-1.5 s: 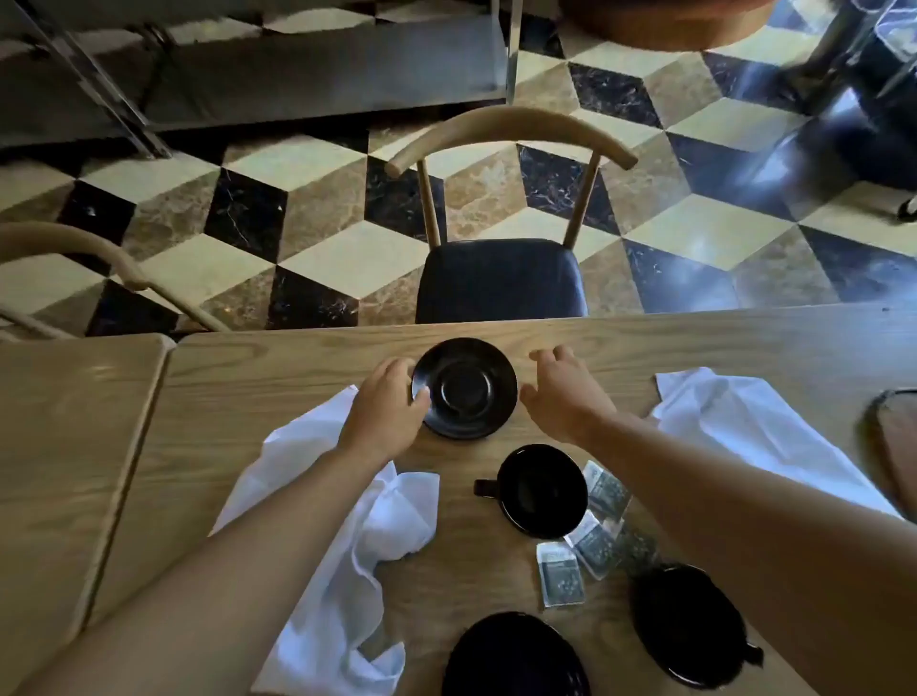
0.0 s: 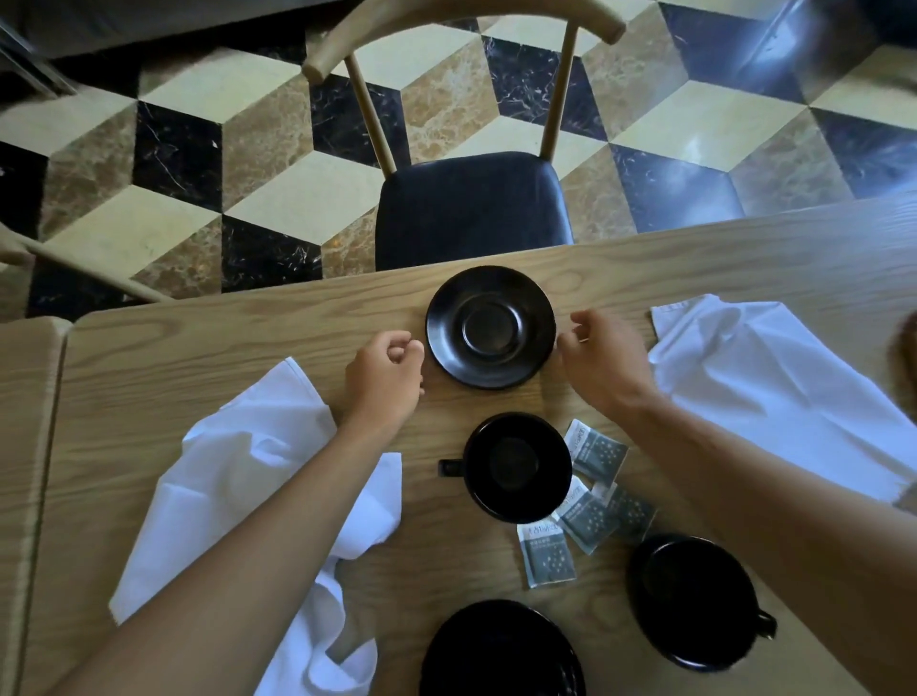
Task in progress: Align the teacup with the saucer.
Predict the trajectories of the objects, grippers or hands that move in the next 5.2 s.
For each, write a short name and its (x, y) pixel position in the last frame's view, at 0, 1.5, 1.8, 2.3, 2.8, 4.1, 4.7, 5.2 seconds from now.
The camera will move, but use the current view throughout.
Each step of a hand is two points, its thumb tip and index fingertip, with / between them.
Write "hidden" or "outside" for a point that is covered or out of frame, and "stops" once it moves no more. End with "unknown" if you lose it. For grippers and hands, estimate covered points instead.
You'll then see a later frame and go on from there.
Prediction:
black saucer: (502, 663) (513, 691) outside outside outside stops
black teacup: (695, 603) (695, 603) (695, 603) (695, 603) (695, 603) outside outside outside
left hand: (411, 351)/(416, 345) outside outside outside (542, 675)/(540, 642) outside outside outside
right hand: (573, 339)/(571, 326) outside/(585, 682) outside outside/(632, 686) (772, 684)/(748, 677) outside/(627, 686) outside outside

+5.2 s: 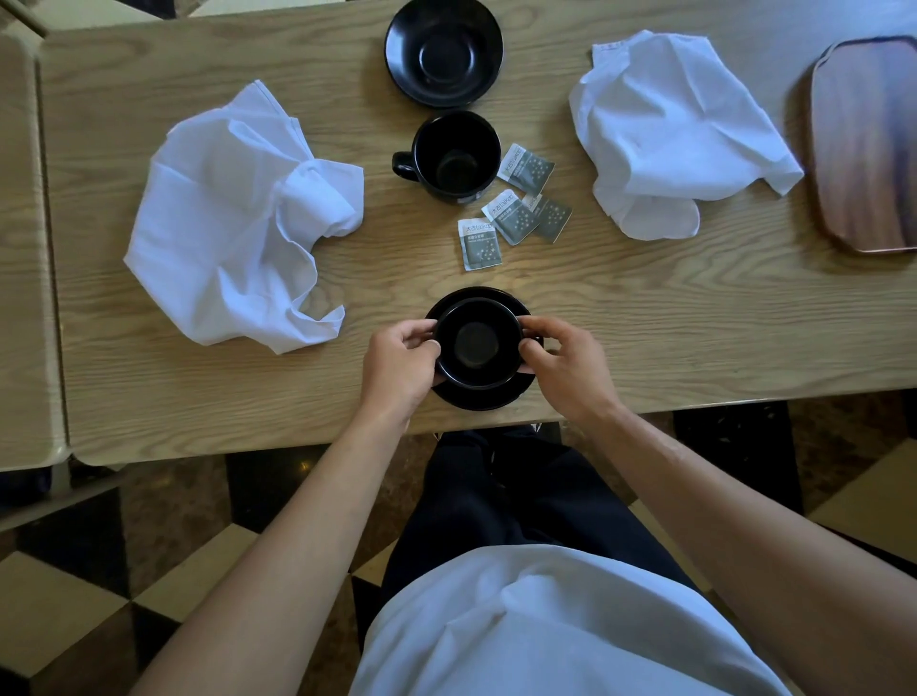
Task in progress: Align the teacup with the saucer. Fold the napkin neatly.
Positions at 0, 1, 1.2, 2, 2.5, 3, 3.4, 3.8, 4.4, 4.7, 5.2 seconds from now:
black teacup: (456, 155) (456, 155) (456, 155) (456, 108) (443, 14) (439, 14) (440, 17) (440, 16) (439, 31) stops
left hand: (431, 348)/(441, 323) (399, 240)/(401, 232) (391, 176)/(393, 183) (394, 116)/(398, 114) (386, 35)/(394, 26) (382, 30)/(392, 16) (386, 36)/(392, 24) (384, 53)/(376, 23) (350, 131)/(342, 105) (230, 190)/(231, 170) (146, 269)/(128, 254)
right hand: (527, 343)/(510, 321) (538, 240)/(534, 229) (517, 183)/(508, 170) (498, 106)/(474, 90) (494, 23)/(460, 14) (485, 24)/(459, 25) (485, 26)/(458, 27) (476, 38)/(457, 45) (440, 121)/(449, 142) (366, 180)/(366, 180) (259, 214)/(285, 187)

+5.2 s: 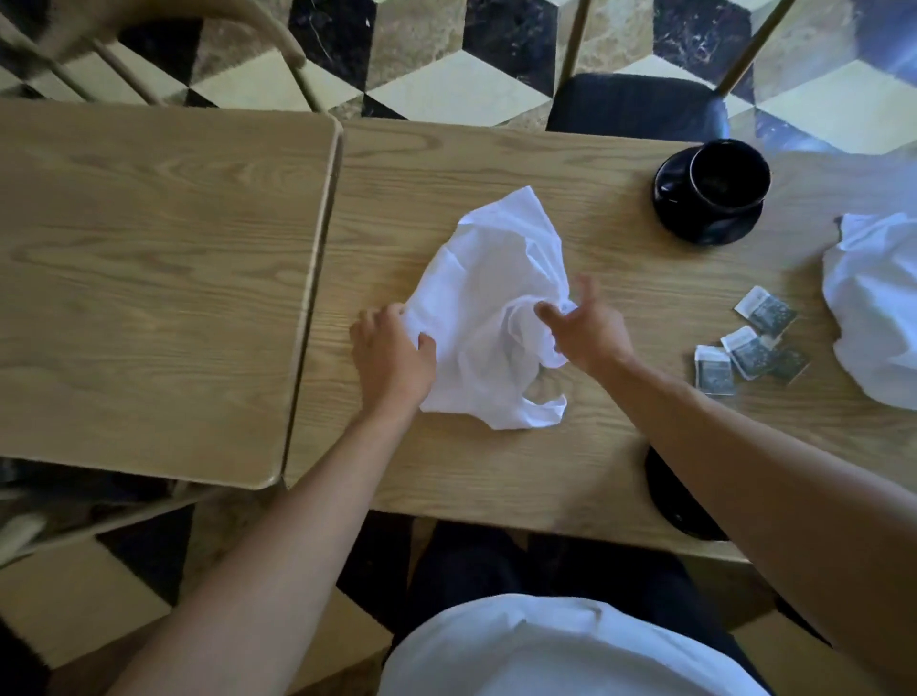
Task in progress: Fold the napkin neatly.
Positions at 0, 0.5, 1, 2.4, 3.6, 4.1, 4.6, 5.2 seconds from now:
white cloth napkin: (487, 309) (479, 304) (496, 237) (415, 147) (420, 359) (422, 352) stops
left hand: (431, 340)/(413, 321) (502, 385)/(472, 373) (370, 277)/(379, 294) (93, 161)/(123, 174) (282, 301)/(288, 315) (281, 286)/(287, 292) (289, 286)/(287, 289) (342, 304)/(321, 266)
right hand: (540, 311)/(555, 288) (504, 362)/(500, 352) (638, 169)/(652, 169) (653, 183)/(685, 154) (559, 295)/(548, 306) (557, 283)/(553, 289) (560, 285)/(563, 291) (512, 300)/(524, 276)

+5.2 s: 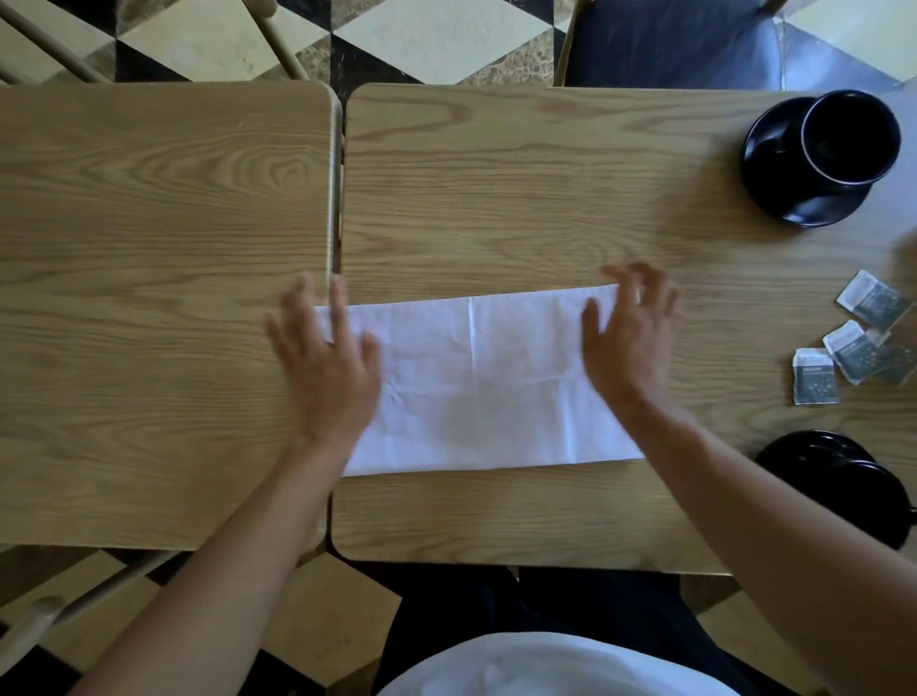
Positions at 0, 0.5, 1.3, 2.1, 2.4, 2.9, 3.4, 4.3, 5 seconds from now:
white cloth napkin: (480, 382) (477, 380) (477, 379) (487, 369) (523, 426) (577, 251) hidden (538, 354) (533, 302)
left hand: (375, 337)/(343, 292) (392, 438)/(362, 384) (398, 357)/(371, 310) (635, 427)/(650, 433) (621, 352)/(632, 357) outside unknown
right hand: (581, 315)/(593, 283) (589, 422)/(605, 365) (603, 344)/(628, 290) (631, 453)/(640, 467) (648, 443)/(654, 448) (818, 133)/(846, 135) unknown

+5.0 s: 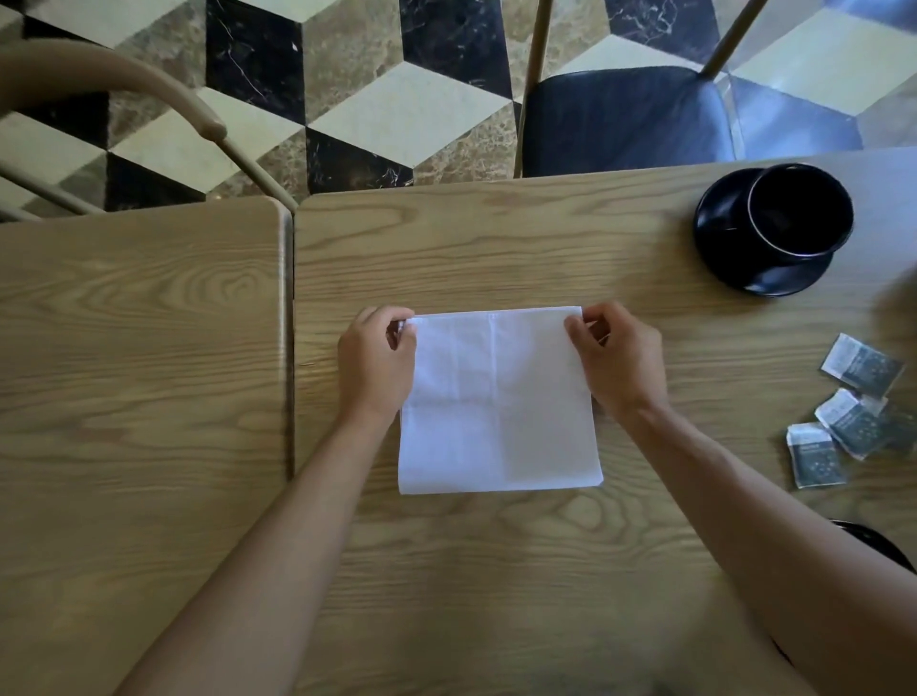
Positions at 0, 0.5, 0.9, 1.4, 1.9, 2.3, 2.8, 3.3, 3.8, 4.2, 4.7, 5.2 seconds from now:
white cloth napkin: (497, 400) (501, 399) (496, 400) (489, 399) (493, 401) (492, 402) (494, 398) (498, 416) (496, 420) (488, 426) (499, 456) (488, 490)
left hand: (406, 326)/(414, 320) (437, 349)/(422, 314) (494, 423)/(472, 368) (496, 437)/(456, 381) (436, 422)/(397, 384) (407, 412)/(393, 417) (416, 466)/(390, 449) (408, 421)/(420, 436) (409, 432)/(395, 416) (391, 453)/(398, 411) (398, 480)/(399, 467) (405, 477)/(399, 472)
right hand: (574, 314)/(576, 325) (568, 324)/(576, 301) (575, 304)/(571, 307) (510, 435)/(521, 377) (584, 406)/(606, 364) (574, 406)/(598, 395) (569, 408)/(579, 420) (581, 403)/(573, 416) (587, 414)/(595, 378) (583, 433)/(578, 401) (610, 454)/(610, 439) (578, 444)/(576, 433)

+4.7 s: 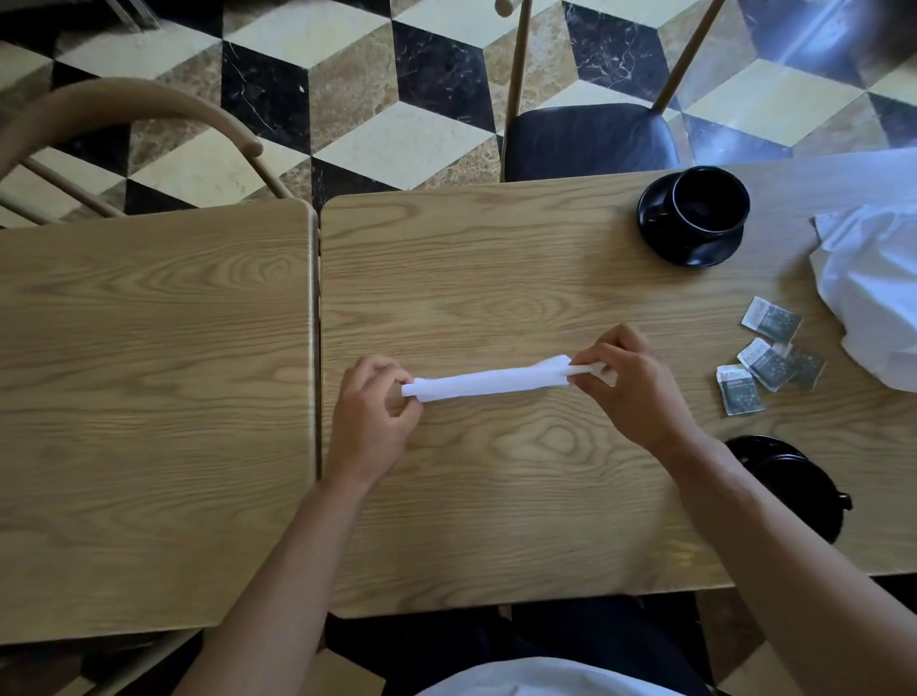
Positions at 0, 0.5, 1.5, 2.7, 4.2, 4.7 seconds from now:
white cloth napkin: (490, 380) (482, 422) (488, 421) (492, 420) (459, 452) (455, 443)
left hand: (413, 399)/(414, 387) (415, 412)/(410, 408) (414, 471)/(428, 460) (478, 434)/(438, 387) (448, 513)/(432, 520) (443, 507)/(421, 496)
right hand: (575, 378)/(574, 365) (552, 381)/(552, 376) (578, 433)/(561, 422) (514, 410)/(532, 353) (401, 393)/(392, 398) (521, 479)/(524, 483)

